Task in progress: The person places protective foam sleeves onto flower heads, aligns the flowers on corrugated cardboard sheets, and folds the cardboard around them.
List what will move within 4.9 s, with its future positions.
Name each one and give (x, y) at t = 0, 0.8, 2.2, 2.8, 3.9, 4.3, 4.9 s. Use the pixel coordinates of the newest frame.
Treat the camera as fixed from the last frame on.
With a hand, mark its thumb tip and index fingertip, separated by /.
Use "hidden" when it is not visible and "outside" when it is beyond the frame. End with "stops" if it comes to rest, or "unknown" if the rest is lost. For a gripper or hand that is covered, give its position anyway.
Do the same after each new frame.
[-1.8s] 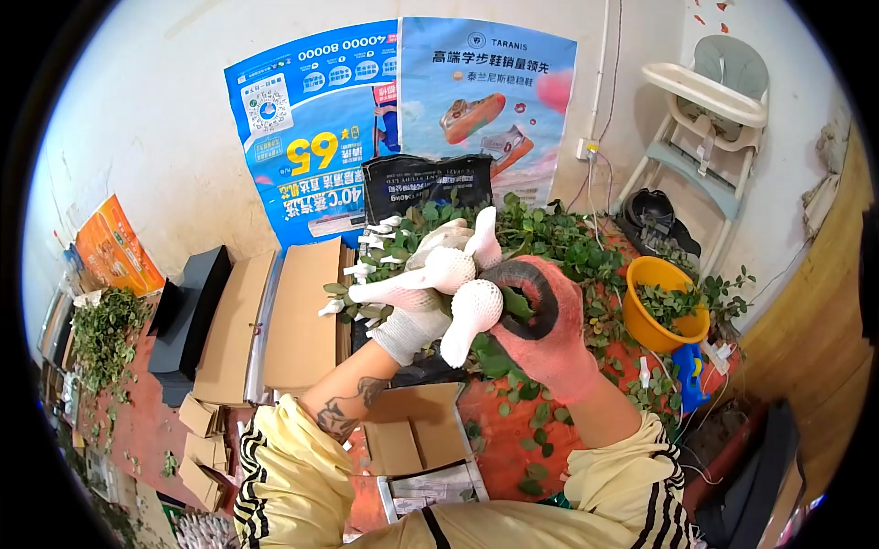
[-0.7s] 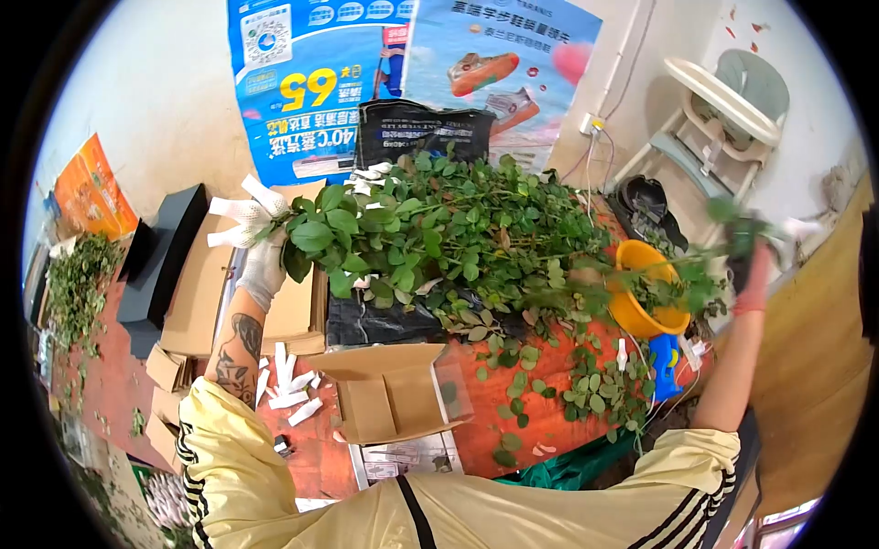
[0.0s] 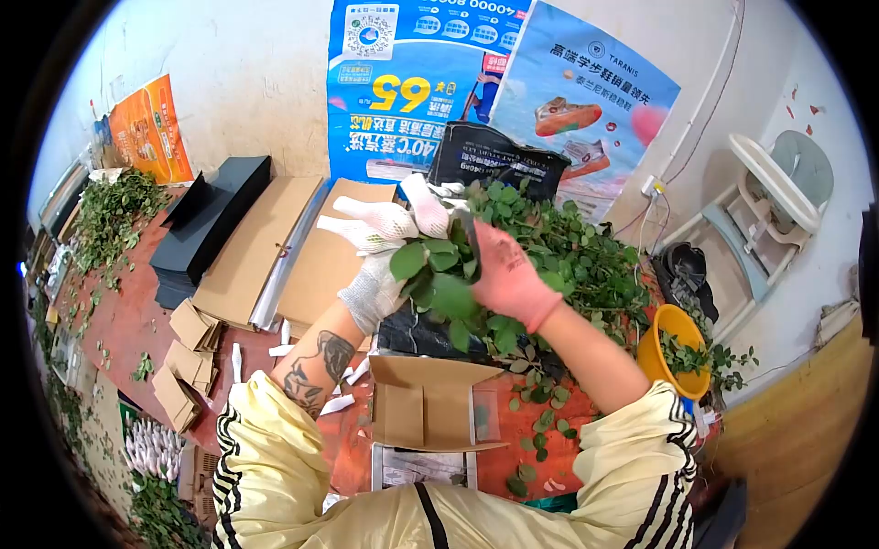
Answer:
bunch of pink roses: (433, 261) (494, 299) (513, 405) (430, 408) (430, 409) (425, 402) (431, 407)
left hand: (428, 247)/(441, 235) (483, 289)/(492, 251) (358, 446)/(374, 441) (364, 417)/(375, 396) (382, 415)/(384, 412) (379, 414)/(389, 400) (383, 420)/(388, 415)
right hand: (456, 274)/(466, 215) (508, 315)/(517, 274) (561, 401)/(538, 367) (460, 408)/(459, 382) (454, 397)/(441, 382) (451, 395)/(436, 375) (457, 399)/(447, 374)

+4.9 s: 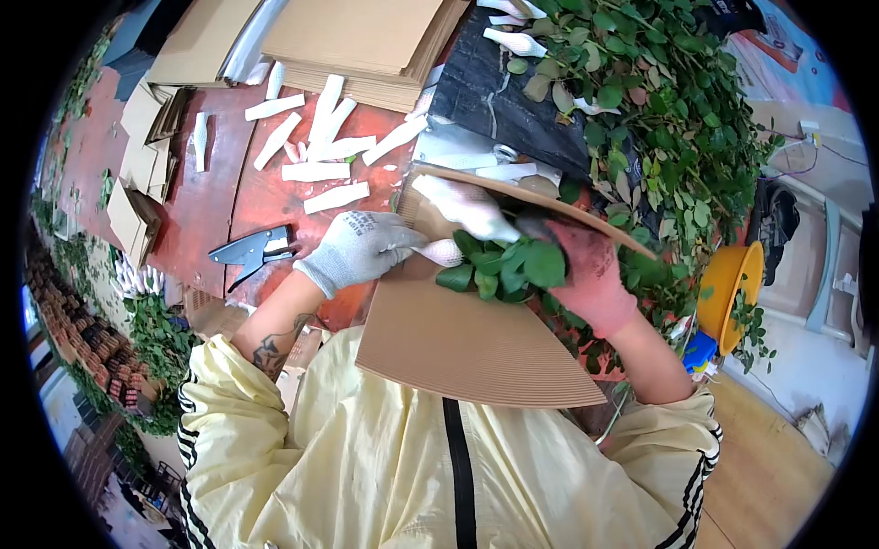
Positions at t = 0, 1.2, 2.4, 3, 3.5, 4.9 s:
bunch of pink roses: (494, 258) (481, 251) (488, 235) (489, 235) (482, 233) (482, 243)
white foam net sleeve: (427, 265) (427, 265) (427, 265) (427, 265) (419, 269) (344, 201)
white foam net sleeve: (439, 251) (437, 233) hidden hidden (433, 242) (433, 242)
left hand: (408, 253)/(418, 243) (405, 223)/(423, 188) (424, 255)/(440, 235) (434, 252)/(445, 234) (395, 261)/(405, 247) (419, 285)/(425, 275)
right hand: (542, 262)/(543, 216) (514, 269)/(498, 224) (472, 294)/(461, 271) (457, 287)/(456, 257) (452, 283)/(457, 254) (479, 269)/(474, 240)

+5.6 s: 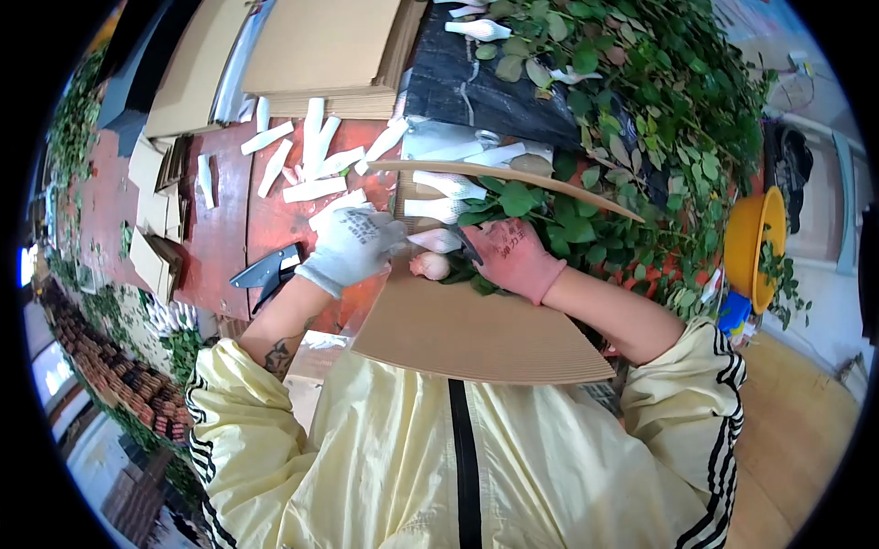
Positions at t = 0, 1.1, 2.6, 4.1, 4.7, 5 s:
bunch of pink roses: (478, 233) (500, 233) (481, 240) (474, 243) stops
white foam net sleeve: (433, 240) (344, 222) stops
left hand: (395, 249)/(393, 241) (443, 270)/(448, 250) (438, 267)/(440, 252) (442, 285)/(453, 267) (443, 275)/(441, 242) (444, 274)/(446, 248)
right hand: (483, 253)/(467, 226) (586, 331)/(596, 299) (482, 240)/(480, 211) (480, 229)/(474, 217) (483, 225)/(481, 194) (476, 215)/(474, 184)

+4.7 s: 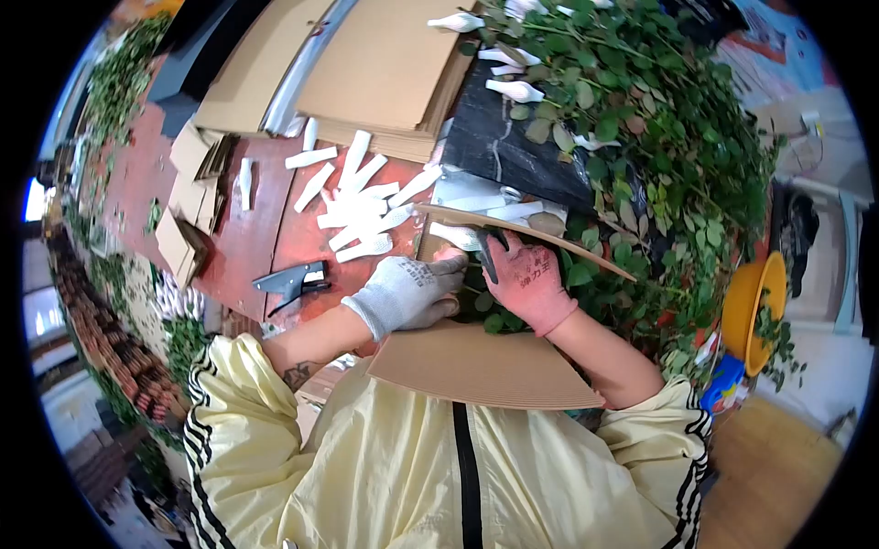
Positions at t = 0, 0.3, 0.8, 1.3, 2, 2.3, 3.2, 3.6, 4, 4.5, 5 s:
bunch of pink roses: (481, 281) (475, 285) (470, 282) (475, 280) (511, 296) (503, 295) (511, 296) (506, 296) (516, 296) (516, 293) (493, 309)
single leafy rose: hidden hidden hidden hidden hidden hidden (560, 61) (546, 71) (693, 6) hidden (610, 286)
white foam net sleeve: (457, 236) (457, 236) (455, 241) (393, 215) hidden hidden hidden hidden hidden hidden hidden
white foam net sleeve: hidden hidden hidden hidden hidden hidden (517, 50) (512, 66) outside hidden (562, 288)
left hand: (448, 310)/(450, 280) (449, 309)/(453, 286) (425, 240)/(434, 227) (381, 231)/(393, 218) (460, 271)/(462, 253) (456, 275)/(452, 265) (459, 278)/(464, 254) (460, 278)/(460, 263) (458, 281)/(465, 259) (459, 277)/(465, 253) (459, 286)/(470, 252)
right hand: (490, 270)/(492, 242) (484, 261)/(487, 232) (487, 263)/(480, 242) (489, 265)/(482, 238) (568, 104)/(574, 83) (515, 45)/(509, 28) unknown

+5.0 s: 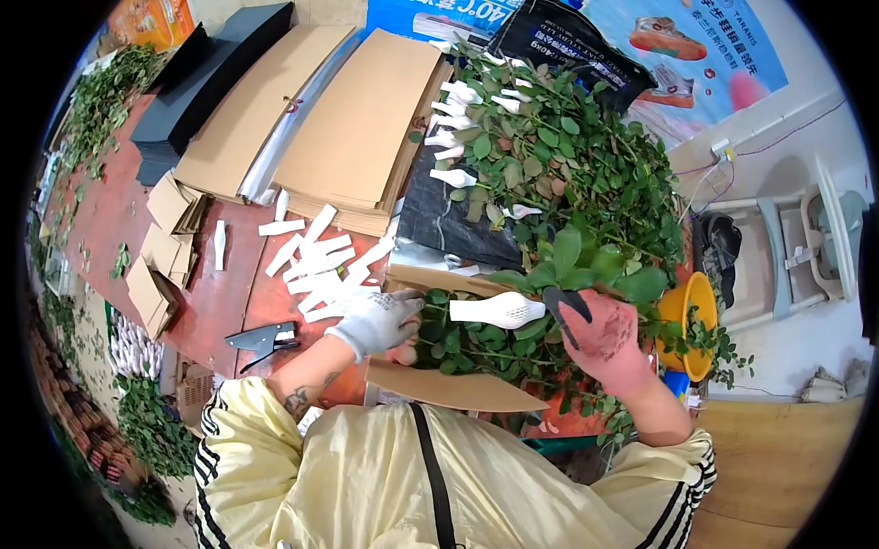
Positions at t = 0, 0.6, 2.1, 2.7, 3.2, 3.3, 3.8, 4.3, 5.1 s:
bunch of pink roses: (446, 346) (401, 305) (435, 344) (436, 339) (434, 343) (436, 342) (425, 339) stops
single leafy rose: (536, 309) (581, 306) (451, 305) (430, 294) (428, 294) stops
white foam net sleeve: (500, 312) (582, 352) (428, 299) (411, 290) stops
left hand: (416, 331)/(422, 305) (558, 364)/(578, 308) (412, 331)/(416, 307) (416, 356)/(416, 309) (413, 361)/(414, 322) (412, 361)/(411, 327) (387, 298)/(380, 293) (394, 292)/(382, 283) (382, 298)/(388, 284)
right hand: (573, 330)/(567, 306) (561, 352)/(568, 310) (472, 316)/(464, 304) (451, 318)/(441, 301) (446, 316)/(437, 297) stops

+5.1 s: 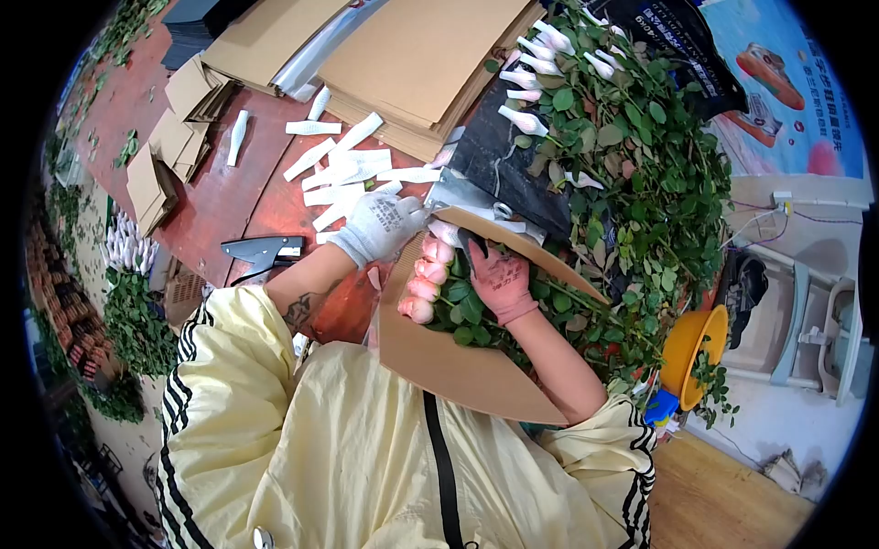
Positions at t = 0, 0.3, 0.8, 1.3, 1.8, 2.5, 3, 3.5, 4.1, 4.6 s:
bunch of pink roses: (446, 291) (446, 291) (440, 286) (468, 274) (473, 280) (453, 271) (446, 274) (467, 284) (469, 294) (470, 295)
single leafy rose: (457, 237) (459, 236) (420, 225) (426, 226) (430, 226) (432, 225) (437, 229) stops
white foam net sleeve: (442, 231) (425, 220) (345, 237) stops
left hand: (410, 232)/(421, 217) (383, 206)/(381, 200) (386, 268)/(400, 260) (408, 290)/(428, 269) (406, 280)/(430, 267) (410, 295)/(428, 276) (414, 297)/(434, 275) (408, 285)/(426, 268) (410, 293)/(421, 265) (407, 288)/(417, 265)
right hand: (477, 262)/(468, 240) (479, 261)/(473, 240) (472, 282)/(471, 256) (471, 270)/(472, 258) (475, 272)/(477, 256) (466, 263)/(467, 253) (458, 264)/(467, 250) (478, 283)/(481, 264) (468, 276)/(476, 270) (472, 270)/(483, 274)

